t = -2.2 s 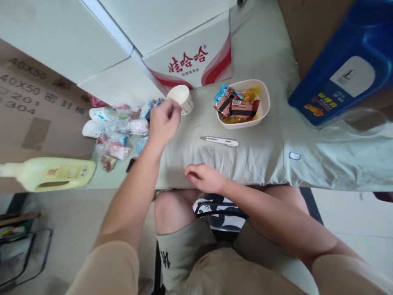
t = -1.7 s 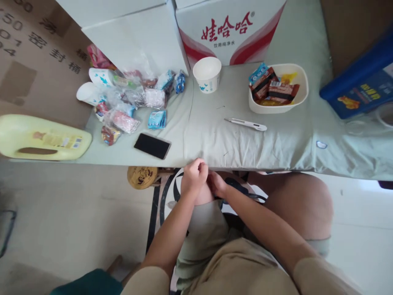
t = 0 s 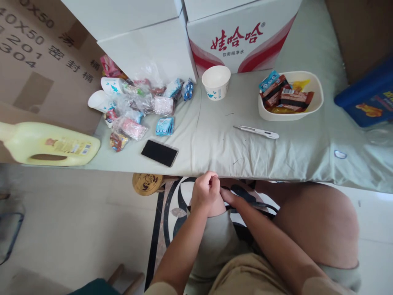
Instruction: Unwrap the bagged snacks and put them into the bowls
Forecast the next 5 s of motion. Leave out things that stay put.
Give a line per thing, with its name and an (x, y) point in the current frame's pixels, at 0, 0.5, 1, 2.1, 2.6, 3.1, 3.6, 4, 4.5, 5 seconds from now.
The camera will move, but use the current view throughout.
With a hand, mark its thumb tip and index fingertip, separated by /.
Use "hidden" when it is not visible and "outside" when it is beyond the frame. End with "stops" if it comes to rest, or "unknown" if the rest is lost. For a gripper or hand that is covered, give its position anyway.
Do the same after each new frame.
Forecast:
blue snack packets: (188, 90) (188, 90) (188, 90) (188, 94) (228, 116) (229, 105) (227, 109) (227, 112) (215, 111) (227, 122)
clear plastic wrap: (187, 91) (187, 91) (187, 91) (185, 101) (228, 117) (236, 107) (236, 114) (235, 116) (214, 108) (220, 117)
white utility knife: (258, 132) (258, 132) (258, 132) (258, 132) (258, 132) (256, 126) (256, 118) (247, 118) (257, 122) (256, 115)
left hand: (214, 178)/(218, 181) (212, 177)/(216, 180) (208, 176)/(212, 179) (176, 113)/(181, 119) (241, 126)/(232, 117) (225, 108)/(230, 109) (226, 112)/(227, 108) (228, 121)/(226, 108) (218, 112)/(209, 106) (217, 109)/(218, 114)
right hand: (216, 182)/(214, 189) (221, 179)/(214, 188) (223, 179)/(220, 185) (188, 103)/(187, 96) (236, 145)/(229, 140) (262, 128)/(260, 129) (262, 122)/(258, 134) (252, 125)/(247, 139) (260, 126)/(261, 134) (252, 131)/(249, 124)

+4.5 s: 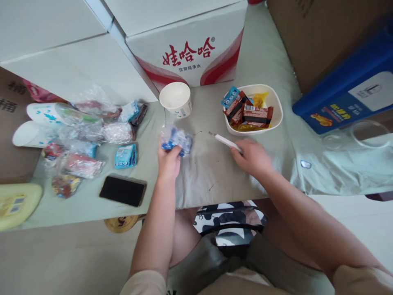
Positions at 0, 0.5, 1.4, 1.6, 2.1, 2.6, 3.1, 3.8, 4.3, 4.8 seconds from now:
blue snack packets: (177, 143) (194, 153) (199, 157) (203, 159) (205, 156) stops
clear plastic wrap: (175, 140) (185, 148) (193, 154) (196, 154) (206, 148) (207, 147) (205, 153) (204, 155) (204, 156) (201, 157)
left hand: (182, 142)/(172, 134) (181, 138)/(183, 141) (182, 142)/(181, 152) (194, 149)/(185, 162) (203, 160)/(200, 156) (204, 159)/(201, 157) (199, 153)/(196, 156) (198, 153)/(195, 157) (197, 153)/(194, 157) (185, 148)/(184, 152)
right hand: (231, 148)/(234, 154) (223, 155)/(219, 147) (212, 169)/(208, 170) (213, 168)/(206, 160) (212, 167)/(203, 158) (212, 167)/(203, 157) (212, 167)/(203, 159) (211, 167)/(204, 159) (212, 167)/(205, 159) (213, 167)/(206, 156)

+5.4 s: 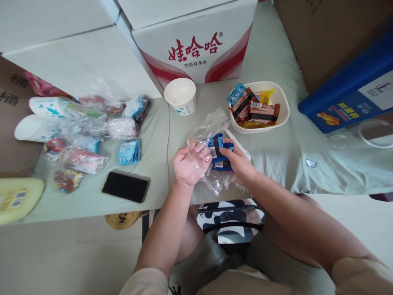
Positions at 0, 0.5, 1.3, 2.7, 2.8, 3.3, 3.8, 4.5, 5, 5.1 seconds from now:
blue snack packets: (221, 153) (228, 143) (222, 155) (270, 114) (272, 114) (271, 117) stops
clear plastic wrap: (210, 152) (197, 147) (183, 157) (195, 157) (195, 157) (196, 159) (191, 161) (188, 163) (197, 159) (198, 160)
left hand: (189, 143)/(188, 151) (161, 140)/(159, 146) (149, 140)/(150, 148) (159, 139)/(159, 149) (161, 140)/(160, 149) (160, 141)/(159, 148) (159, 143)/(159, 147) (153, 142)/(160, 158) (159, 137)/(163, 148) (160, 136)/(164, 148)
right hand: (218, 148)/(221, 144) (239, 141)/(227, 135) (230, 145)/(220, 146) (268, 121)/(273, 96) (265, 123)/(273, 94) (255, 130)/(257, 117) (215, 162)/(207, 153) (215, 162)/(204, 155) (227, 147)/(223, 139) (227, 148)/(224, 137)

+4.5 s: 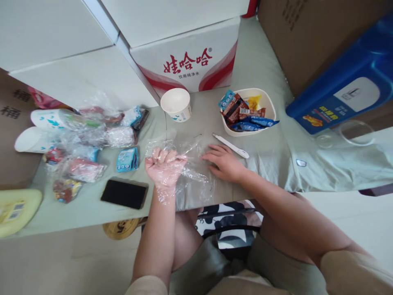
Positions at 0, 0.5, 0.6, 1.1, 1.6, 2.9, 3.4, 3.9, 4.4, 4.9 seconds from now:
clear plastic wrap: (184, 168) (193, 164) (193, 165) (199, 162) (199, 164) (203, 159) (201, 154) (212, 154) (211, 155) (207, 155)
left hand: (150, 149)/(157, 164) (156, 144)/(161, 155) (157, 143)/(161, 154) (167, 146)/(164, 152) (170, 147)/(167, 152) (177, 140)/(173, 148) (170, 141)/(162, 140) (175, 146)/(168, 141) (182, 147)/(176, 142) (174, 147)/(170, 153)
right hand: (211, 166)/(200, 159) (221, 151)/(218, 143) (221, 152)/(218, 142) (227, 144)/(224, 141) (226, 148)/(222, 146) (233, 139)/(236, 128) (235, 145)/(233, 137) (253, 132)/(249, 132) (243, 137)/(243, 130) (248, 144)/(247, 145)

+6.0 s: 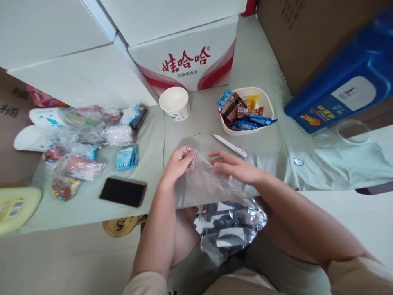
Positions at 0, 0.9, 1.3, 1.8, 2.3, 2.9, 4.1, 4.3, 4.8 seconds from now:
clear plastic wrap: (224, 205) (216, 168) (215, 168) (212, 163) (206, 153) (208, 151) (209, 159) stops
left hand: (199, 151)/(194, 156) (191, 148)/(194, 145) (190, 150)/(193, 146) (203, 154)/(199, 153) (199, 151)/(202, 145) (196, 156)/(197, 149) (192, 144)/(195, 151) (195, 147)/(196, 152) (198, 150)/(198, 153)
right hand: (212, 166)/(208, 159) (217, 156)/(221, 160) (217, 154)/(222, 159) (217, 153)/(221, 157) (218, 151)/(215, 149) (224, 145)/(221, 146) (225, 156)/(220, 159) (223, 153)/(221, 161) (220, 155)/(220, 164)

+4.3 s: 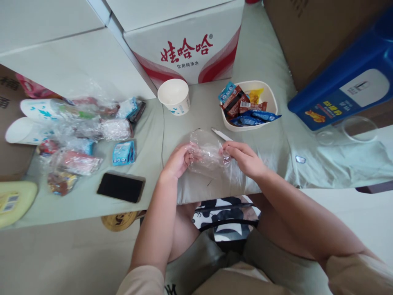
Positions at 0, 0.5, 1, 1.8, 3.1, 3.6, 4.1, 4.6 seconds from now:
clear plastic wrap: (209, 155) (208, 154) (207, 159) (204, 163) (205, 155) (207, 176) (211, 144) (203, 159)
left hand: (194, 143)/(195, 148) (198, 146)/(197, 149) (199, 146)/(198, 150) (201, 147)/(199, 150) (197, 149)/(193, 146) (198, 164)/(199, 149) (189, 140)/(202, 137) (192, 147)/(188, 144)
right hand: (223, 150)/(221, 157) (221, 151)/(220, 160) (218, 155)/(221, 162) (214, 160)/(218, 166) (222, 159)/(214, 148) (214, 165)/(212, 165) (217, 148)/(215, 149) (223, 153)/(219, 150)

